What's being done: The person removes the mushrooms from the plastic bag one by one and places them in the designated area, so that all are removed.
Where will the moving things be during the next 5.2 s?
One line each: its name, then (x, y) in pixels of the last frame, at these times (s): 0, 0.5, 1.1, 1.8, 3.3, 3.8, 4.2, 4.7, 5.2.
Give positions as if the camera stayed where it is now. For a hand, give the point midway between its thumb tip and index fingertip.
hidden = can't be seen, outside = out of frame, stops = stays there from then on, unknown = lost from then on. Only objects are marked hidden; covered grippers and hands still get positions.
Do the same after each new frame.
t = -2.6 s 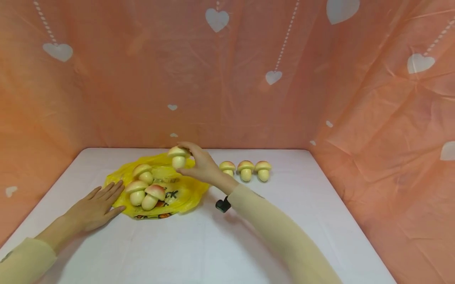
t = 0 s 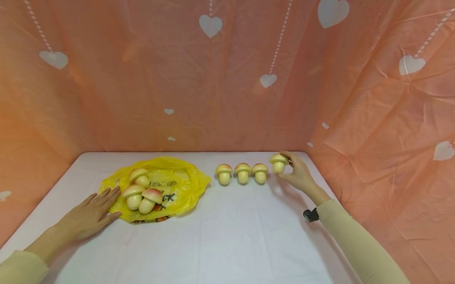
cream toy mushroom with red cap: (279, 163) (279, 170) (277, 173) stops
right hand: (277, 164) (276, 169) (274, 173) (274, 172) (233, 163) (200, 177) (178, 188) (161, 196) (149, 201)

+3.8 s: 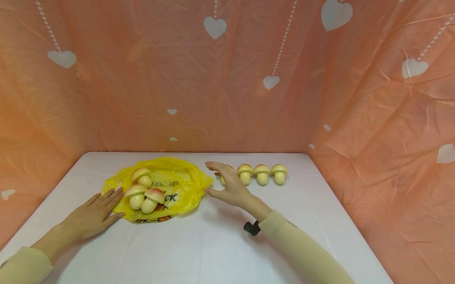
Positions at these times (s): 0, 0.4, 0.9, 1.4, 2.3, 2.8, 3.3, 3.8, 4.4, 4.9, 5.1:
cream toy mushroom with red cap: (152, 200) (152, 200) (152, 200) (151, 201) (151, 199) (150, 197) (151, 196) (156, 192) (178, 187) (202, 184) (212, 184)
right hand: (203, 177) (181, 188) (163, 196) (152, 202) (144, 198) (144, 196) (145, 195) (151, 191) (174, 187) (198, 185) (207, 185)

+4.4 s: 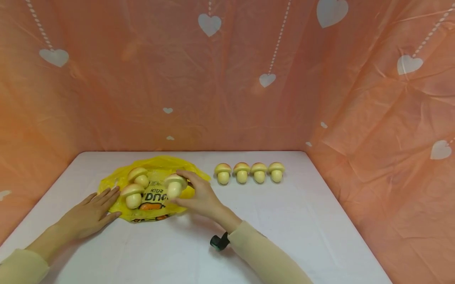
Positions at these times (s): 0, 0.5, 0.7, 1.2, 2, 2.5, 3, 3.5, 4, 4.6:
cream toy mushroom with red cap: (174, 187) (198, 183) (208, 184) (225, 184) (235, 189) (235, 191) (236, 191) (237, 192) (261, 212) (261, 212)
right hand: (171, 186) (194, 184) (204, 184) (222, 185) (231, 189) (232, 191) (231, 193) (231, 190) (213, 182) (160, 187)

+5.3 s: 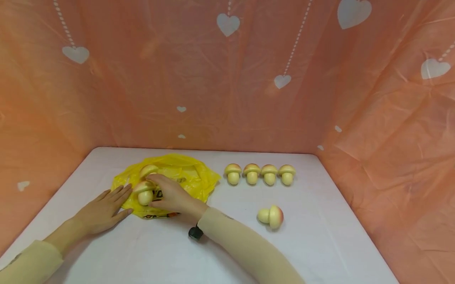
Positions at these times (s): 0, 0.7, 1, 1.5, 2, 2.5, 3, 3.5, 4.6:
cream toy mushroom with red cap: (144, 193) (145, 193) (144, 194) (145, 196) (153, 190) (171, 183) (197, 180) (224, 177) (281, 183)
right hand: (144, 191) (140, 192) (140, 193) (140, 194) (148, 191) (168, 183) (195, 180) (222, 177) (280, 183)

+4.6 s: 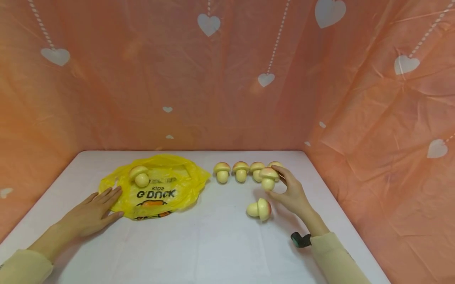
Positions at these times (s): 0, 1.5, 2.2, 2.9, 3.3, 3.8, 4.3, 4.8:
cream toy mushroom with red cap: (260, 209) (260, 209) (260, 209) (256, 210) (253, 209) (250, 196) stops
cream toy mushroom with red cap: (268, 179) (274, 194) stops
right hand: (267, 180) (271, 193) (271, 198) (257, 207) (252, 201) (249, 189) (245, 189) (245, 191)

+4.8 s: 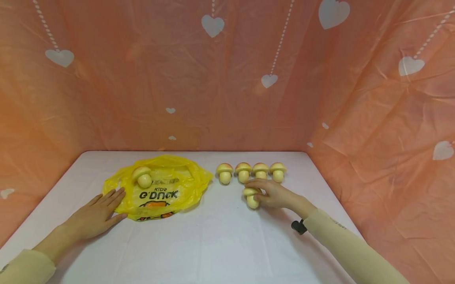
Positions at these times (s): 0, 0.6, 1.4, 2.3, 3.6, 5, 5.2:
cream toy mushroom with red cap: (252, 197) (240, 198) stops
cream toy mushroom with red cap: (143, 177) (143, 177) (143, 177) (143, 177) (143, 176) (180, 152) (190, 149)
right hand: (247, 192) (219, 173) (161, 174) (141, 175) (137, 175) (178, 152) (188, 151)

